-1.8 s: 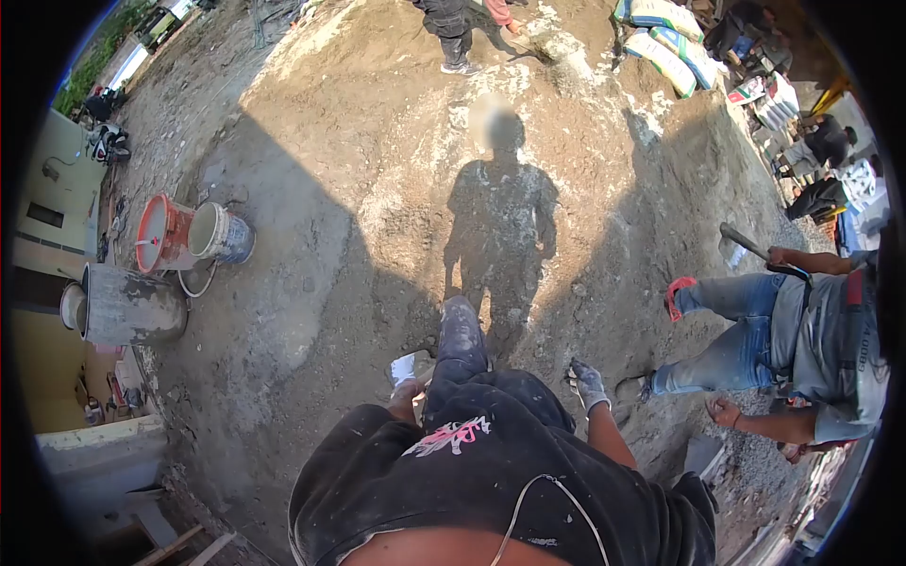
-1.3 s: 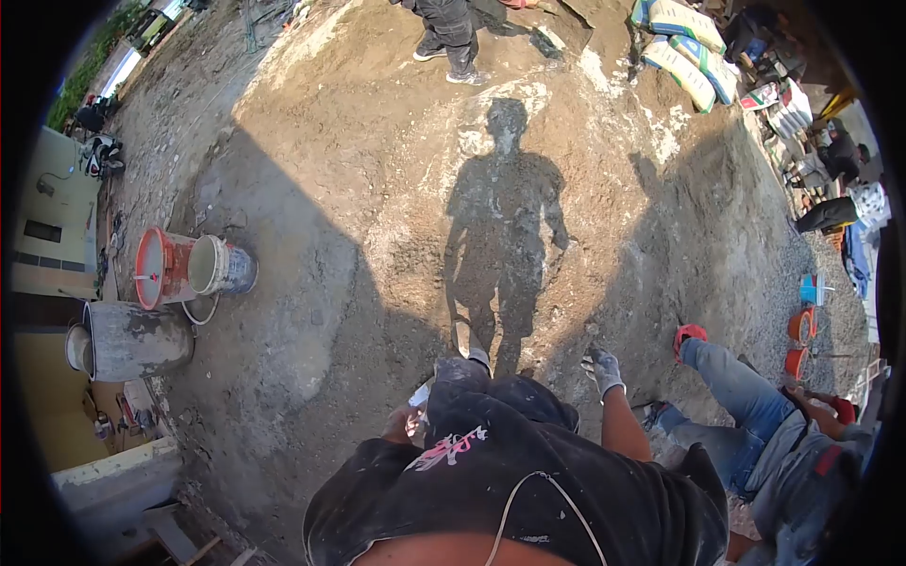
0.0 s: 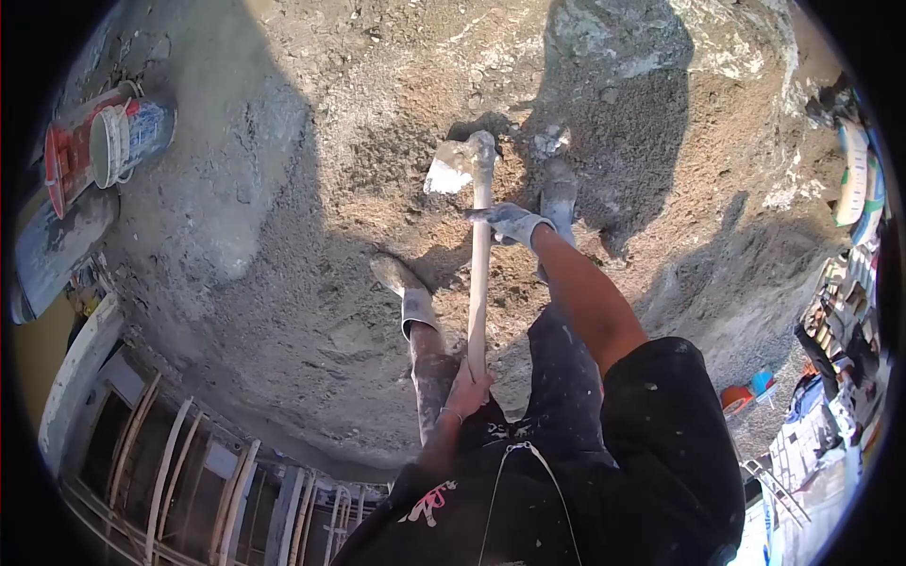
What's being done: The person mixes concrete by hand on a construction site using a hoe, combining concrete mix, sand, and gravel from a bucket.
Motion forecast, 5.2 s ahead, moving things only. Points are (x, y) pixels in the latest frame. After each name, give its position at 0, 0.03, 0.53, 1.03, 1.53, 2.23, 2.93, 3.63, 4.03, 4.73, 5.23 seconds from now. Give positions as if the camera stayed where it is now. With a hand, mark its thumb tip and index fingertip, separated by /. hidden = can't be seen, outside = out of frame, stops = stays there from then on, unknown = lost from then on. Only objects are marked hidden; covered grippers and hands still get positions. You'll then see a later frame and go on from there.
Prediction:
wooden-handled hoe: (481, 233) (483, 235) (654, 145) (652, 72) (649, 117) (274, 428) (623, 213) (647, 153) (449, 313) (385, 324) hidden
left hand: (489, 373)/(477, 365) (494, 375)/(482, 367) (555, 334)/(547, 324) (679, 175)/(674, 182) (684, 234)/(669, 235) (266, 477)/(264, 470) (498, 340)/(497, 319) (607, 259)/(597, 259) (401, 391)/(402, 380) (349, 396)/(348, 386) (748, 149)/(731, 132)
right hand: (482, 212)/(485, 216) (470, 221)/(473, 227) (622, 152)/(621, 148) (636, 19)/(642, 30) (627, 71)/(622, 68) (278, 387)/(284, 387) (651, 147)/(644, 140) (648, 105)/(645, 106) (484, 232)/(476, 235) (386, 306)/(390, 302) unknown

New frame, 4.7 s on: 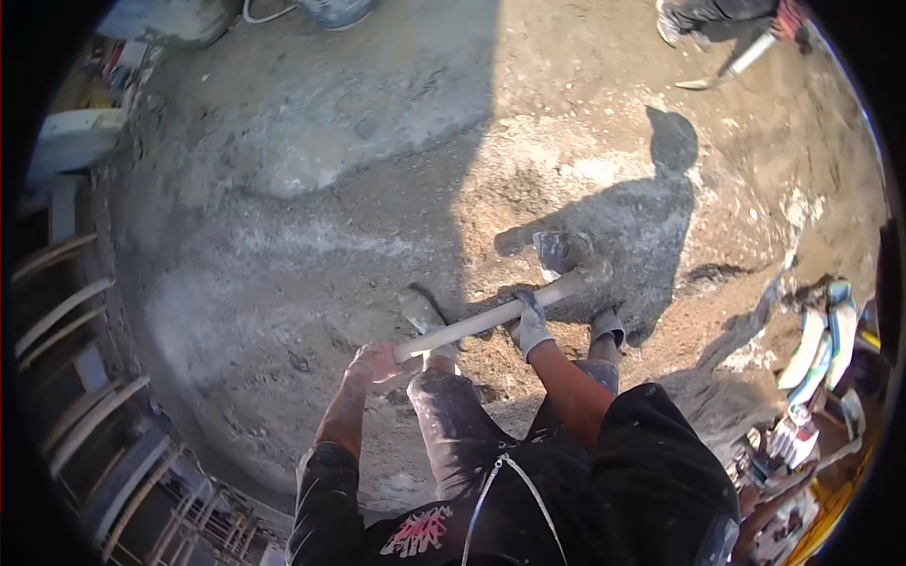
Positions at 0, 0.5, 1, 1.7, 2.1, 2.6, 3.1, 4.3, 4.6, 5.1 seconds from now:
wooden-handled hoe: (507, 311) (811, 258) (663, 271) (285, 398) (514, 303) (762, 200) (625, 246) (546, 300) (750, 288) (648, 324)
left hand: (400, 373)/(398, 362) (760, 287)/(753, 278) (633, 321)/(619, 317) (231, 491)/(227, 483) (413, 375)/(410, 368) (721, 237)/(713, 232) (599, 313)/(587, 316) (471, 398)/(465, 388) (694, 344)/(689, 337) (625, 370)/(620, 372)
right hand: (523, 295)/(521, 295) (826, 239)/(822, 237) (668, 252)/(667, 248) (274, 398)/(276, 398) (522, 288)/(522, 290) (773, 176)/(770, 175) (625, 228)/(622, 223) (546, 279)/(543, 282) (768, 259)/(765, 257) (652, 301)/(652, 305)

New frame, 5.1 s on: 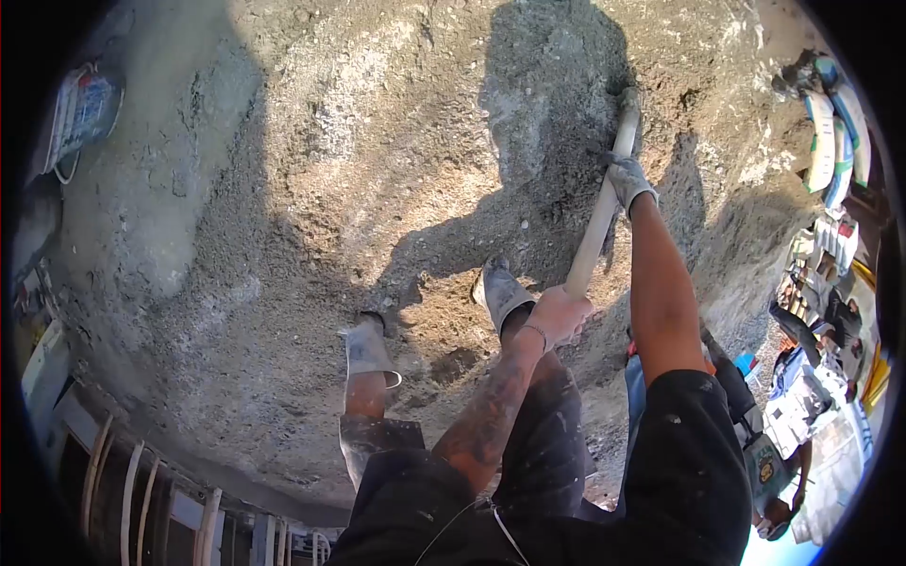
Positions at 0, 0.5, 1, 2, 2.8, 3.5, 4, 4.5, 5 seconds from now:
wooden-handled hoe: (609, 198) (376, 385) (256, 503) (516, 202) (340, 504) (552, 296) (568, 296) (717, 227) (654, 118)
left hand: (595, 299)/(588, 307) (335, 478)/(338, 467) (254, 557)/(251, 556) (489, 330)/(475, 326) outside (455, 439)/(443, 425) (446, 456)/(425, 447) (595, 368)/(579, 350) (636, 189)/(626, 187)
right hand: (602, 156)/(606, 159) (399, 315)/(400, 315) (245, 510)/(248, 502) (519, 157)/(516, 154) (323, 521)/(326, 517) (545, 270)/(540, 266) (546, 324)/(533, 311) (712, 226)/(699, 220) (662, 88)/(661, 94)

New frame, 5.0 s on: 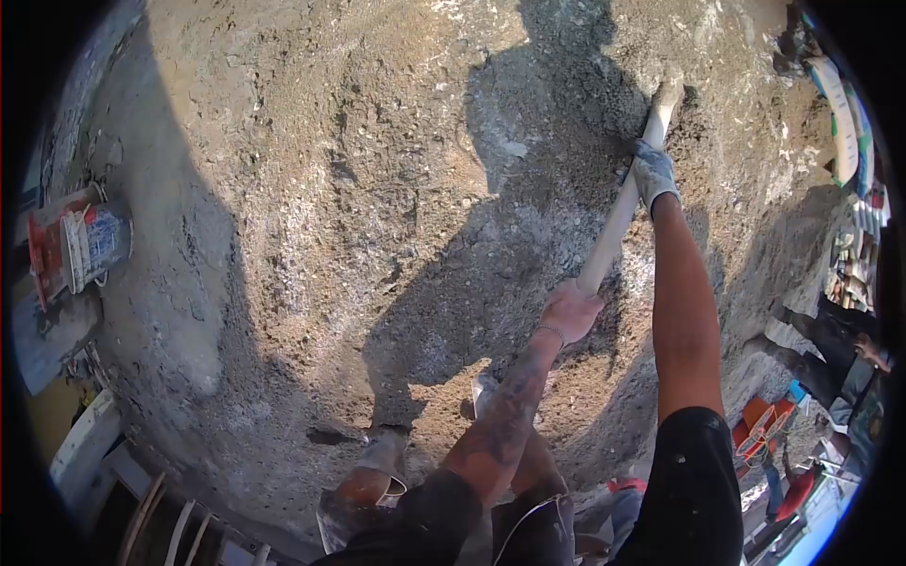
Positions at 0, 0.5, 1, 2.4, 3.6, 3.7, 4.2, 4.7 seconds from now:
wooden-handled hoe: (630, 194) (500, 390) outside (355, 478) (393, 456) (378, 471) (326, 562) (275, 458)
left hand: (608, 304)/(598, 300) (423, 461)/(416, 466) outside (352, 536)/(350, 523) (383, 523)/(384, 511) (368, 531)/(369, 519) outside (335, 536)/(349, 529)
right hand: (638, 142)/(640, 149) (524, 288)/(524, 293) outside (360, 433)/(370, 431) (400, 411)/(406, 407) (383, 426)/(391, 422) outside/(324, 563) (264, 396)/(267, 397)

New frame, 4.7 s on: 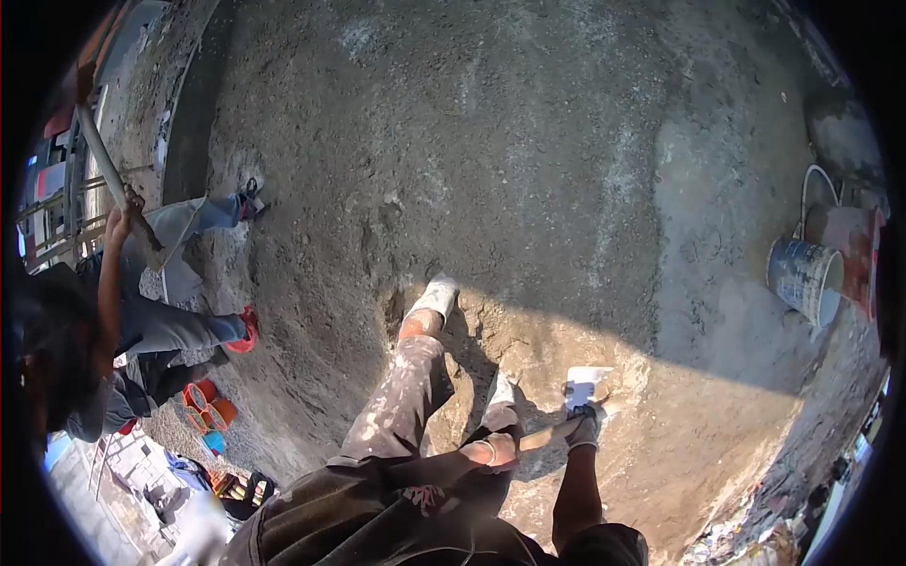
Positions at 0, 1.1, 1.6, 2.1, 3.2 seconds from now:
wooden-handled hoe: (566, 424) (313, 178) (531, 394) (451, 246) (518, 410)
left hand: (502, 443)/(493, 440) (220, 259)/(222, 257) (402, 324)/(402, 320) (367, 247)/(360, 237) (421, 406)/(422, 384)
right hand: (587, 400)/(584, 406) (310, 169)/(316, 174) (569, 378)/(564, 377) (474, 251)/(475, 251) (557, 389)/(550, 389)

